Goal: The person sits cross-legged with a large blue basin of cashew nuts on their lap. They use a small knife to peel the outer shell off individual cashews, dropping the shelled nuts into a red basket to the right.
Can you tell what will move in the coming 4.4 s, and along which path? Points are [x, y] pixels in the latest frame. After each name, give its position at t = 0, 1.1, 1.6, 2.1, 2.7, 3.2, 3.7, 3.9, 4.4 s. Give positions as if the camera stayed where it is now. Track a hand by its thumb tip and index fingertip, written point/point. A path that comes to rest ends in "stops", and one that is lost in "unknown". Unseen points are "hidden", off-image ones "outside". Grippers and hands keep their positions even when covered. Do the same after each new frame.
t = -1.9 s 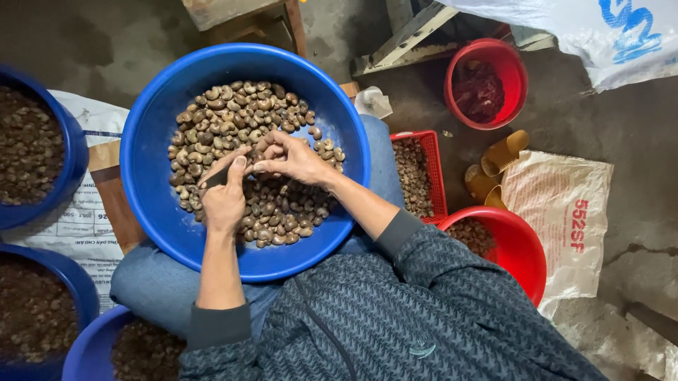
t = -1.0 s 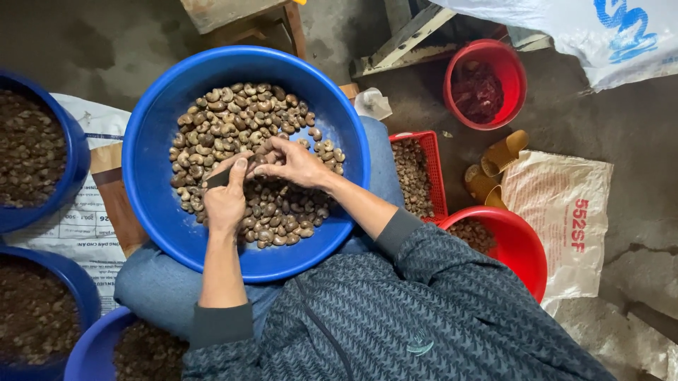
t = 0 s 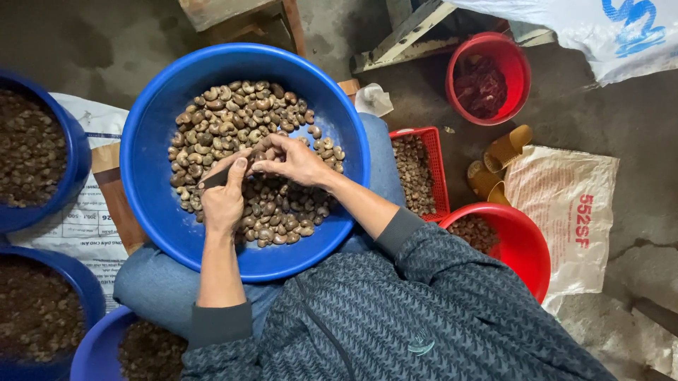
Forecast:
cashew nut: [252, 161] [252, 162] [252, 163] [284, 140] hidden hidden hidden hidden hidden
left hand: [245, 160]/[248, 154] [244, 162]/[248, 158] [244, 158]/[248, 154] [220, 156]/[227, 151] [236, 156]/[241, 152] stops
right hand: [259, 167]/[258, 150] [258, 172]/[259, 156] [259, 170]/[258, 156] [284, 148]/[283, 126] [414, 176]/[419, 175] [411, 125]/[418, 114] [279, 156]/[273, 136] [281, 158]/[270, 146] [275, 168]/[265, 160]

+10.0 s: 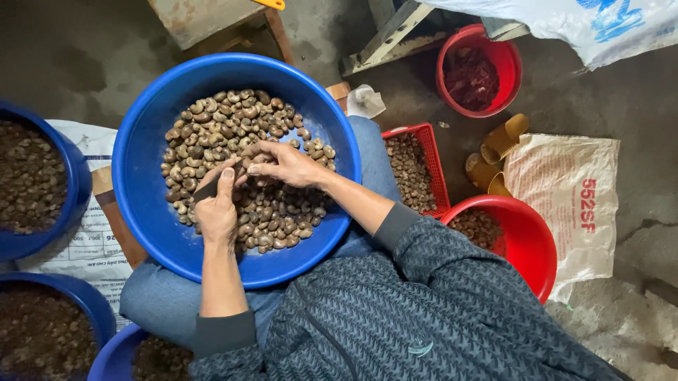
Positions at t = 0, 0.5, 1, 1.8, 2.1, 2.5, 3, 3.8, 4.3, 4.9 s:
cashew nut: [248, 164] [249, 162] [249, 161] [249, 164] [248, 165] [247, 164] [249, 168] [253, 160] [396, 119] hidden
right hand: [253, 167]/[246, 154] [255, 167]/[247, 155] [253, 167]/[248, 155] [251, 171]/[247, 156] [253, 172]/[249, 157] [251, 170]/[248, 156] [258, 176]/[254, 163] [256, 166]/[251, 152] [390, 124]/[401, 112] [406, 145]/[413, 137]

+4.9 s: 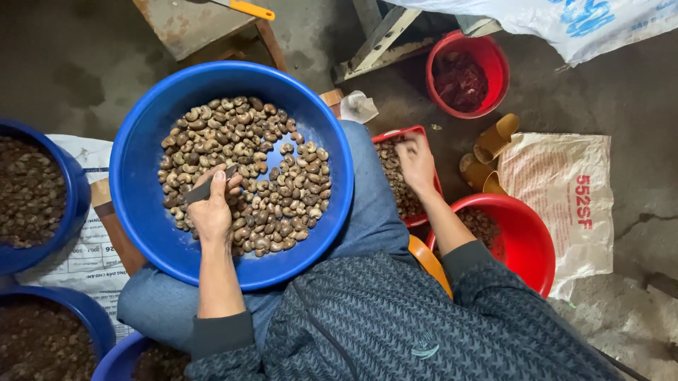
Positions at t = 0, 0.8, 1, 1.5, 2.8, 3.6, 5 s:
cashew nut: hidden hidden [275, 177] [245, 165] stops
left hand: [217, 173]/[221, 167] [233, 175]/[236, 169] [231, 175]/[235, 169] [225, 175]/[227, 169] [235, 173]/[235, 168] [233, 174]/[232, 166] [227, 169]/[229, 164]
right hand: [399, 146]/[405, 138] [273, 192]/[270, 192] [284, 186]/[278, 184] [247, 167]/[241, 148] [245, 174]/[236, 154] [245, 176]/[242, 161] [249, 165]/[239, 160]

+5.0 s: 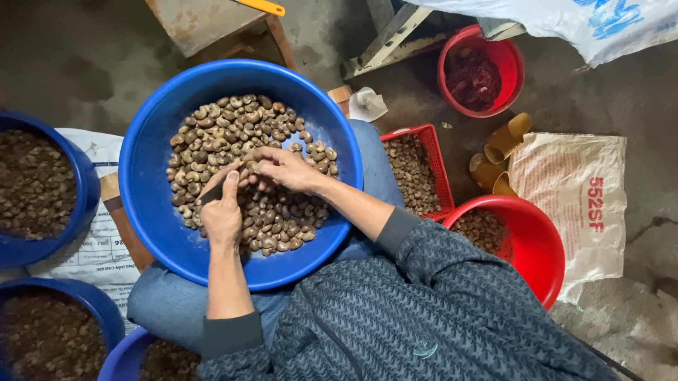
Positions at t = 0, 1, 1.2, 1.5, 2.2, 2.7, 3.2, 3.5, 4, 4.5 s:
right hand: [259, 165]/[249, 159] [420, 166]/[425, 152] [383, 128]/[380, 110] [278, 181]/[263, 174] [268, 200]/[263, 199] [259, 182]/[256, 166] [252, 171]/[253, 162] [252, 171]/[247, 158] stops

